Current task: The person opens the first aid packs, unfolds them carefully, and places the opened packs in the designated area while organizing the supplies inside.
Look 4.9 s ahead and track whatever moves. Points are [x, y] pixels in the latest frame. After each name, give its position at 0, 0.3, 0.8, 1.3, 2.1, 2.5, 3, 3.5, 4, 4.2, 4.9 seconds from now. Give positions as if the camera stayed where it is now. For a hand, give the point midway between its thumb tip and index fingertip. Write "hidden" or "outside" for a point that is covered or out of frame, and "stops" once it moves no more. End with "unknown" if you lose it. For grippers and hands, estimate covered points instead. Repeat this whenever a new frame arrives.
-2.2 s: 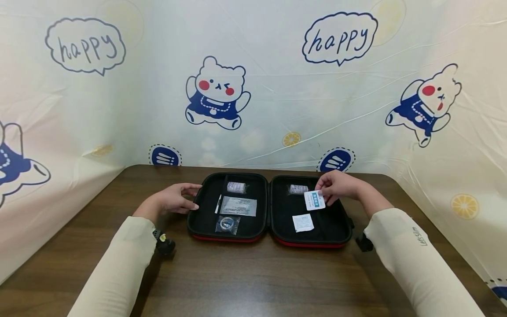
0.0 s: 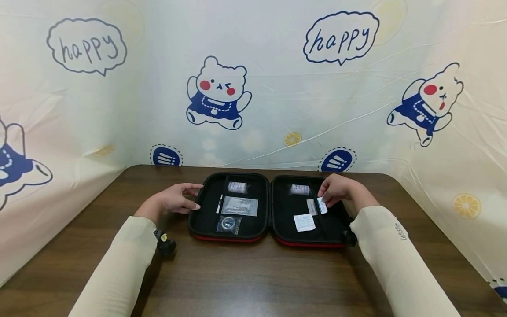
white and blue wipe packet: [317, 206] [314, 207] [307, 206] [303, 207] stops
right hand: [315, 200] [313, 201] [309, 199] [308, 200] [307, 196] [301, 207] [298, 223] [299, 226] [299, 224] [299, 225] [302, 219]

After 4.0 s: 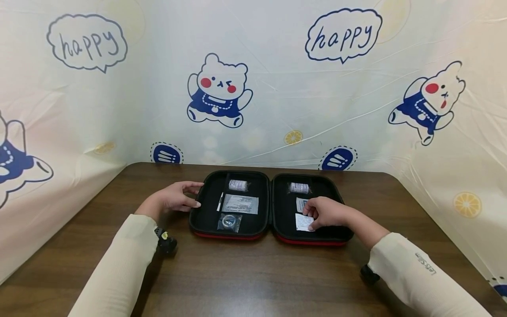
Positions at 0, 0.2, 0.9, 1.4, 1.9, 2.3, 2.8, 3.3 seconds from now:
white square sachet: [305, 222] [305, 222] [307, 220] [315, 218] [331, 209] [337, 216] [333, 221] [327, 221]
right hand: [300, 223] [300, 223] [303, 218] [315, 214] [330, 206] [334, 212] [330, 217] [323, 217]

